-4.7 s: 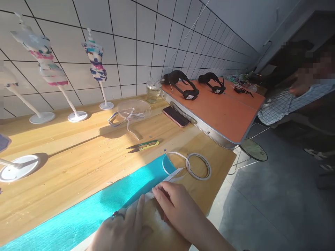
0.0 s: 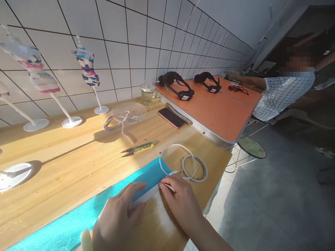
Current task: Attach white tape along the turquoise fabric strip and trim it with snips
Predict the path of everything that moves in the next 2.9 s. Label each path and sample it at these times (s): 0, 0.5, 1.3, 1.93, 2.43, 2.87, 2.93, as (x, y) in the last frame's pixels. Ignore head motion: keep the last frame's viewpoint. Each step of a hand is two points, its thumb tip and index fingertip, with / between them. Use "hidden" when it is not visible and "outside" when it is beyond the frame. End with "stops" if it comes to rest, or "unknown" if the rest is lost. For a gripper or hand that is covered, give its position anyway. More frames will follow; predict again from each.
left hand: (138, 202)/(145, 188) (145, 209)/(154, 194) (150, 207)/(157, 199) (152, 204)/(161, 194) (155, 202)/(167, 186) (160, 196)/(173, 183) (160, 196)/(174, 182)
right hand: (163, 184)/(160, 189) (163, 182)/(161, 188) (175, 175)/(169, 171) (187, 167)/(184, 172) (198, 153)/(196, 160) (203, 158)/(200, 151) (205, 162)/(202, 152)

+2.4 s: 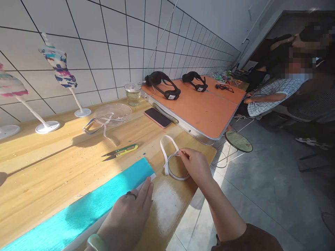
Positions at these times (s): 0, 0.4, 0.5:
left hand: (137, 206)/(151, 187) (143, 199)/(157, 184) (142, 198)/(158, 182)
right hand: (181, 152)/(180, 158) (186, 157)/(183, 149) (186, 160)/(184, 150)

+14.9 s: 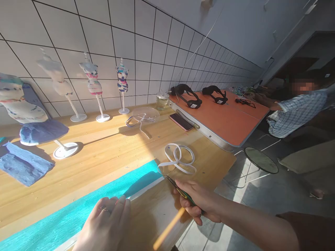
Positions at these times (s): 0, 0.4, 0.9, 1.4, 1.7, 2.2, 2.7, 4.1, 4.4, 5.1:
turquoise fabric strip: (81, 212) (81, 212) (81, 212) (81, 212) (81, 212) (81, 212) hidden hidden hidden (110, 170)
white tape roll: (184, 155) (184, 155) (184, 155) (184, 155) (184, 155) (184, 155) (184, 155) (183, 157) (191, 149) (193, 148)
yellow and black thread snips: (182, 192) (177, 191) (177, 191) (177, 192) (182, 195) (184, 197) (185, 199) (187, 164) (190, 153) (209, 165)
left hand: (120, 212)/(128, 201) (115, 213)/(128, 202) (114, 212)/(126, 202) (116, 212)/(127, 204) (118, 212)/(127, 208) (130, 194)/(128, 183) unknown
right hand: (177, 178)/(176, 192) (173, 178)/(172, 192) (171, 179)/(171, 192) (172, 180)/(171, 192) (176, 182)/(177, 196) (178, 184)/(181, 199) (178, 184)/(178, 198) (186, 167)/(185, 164) (190, 155)/(189, 156) (210, 167)/(207, 170)

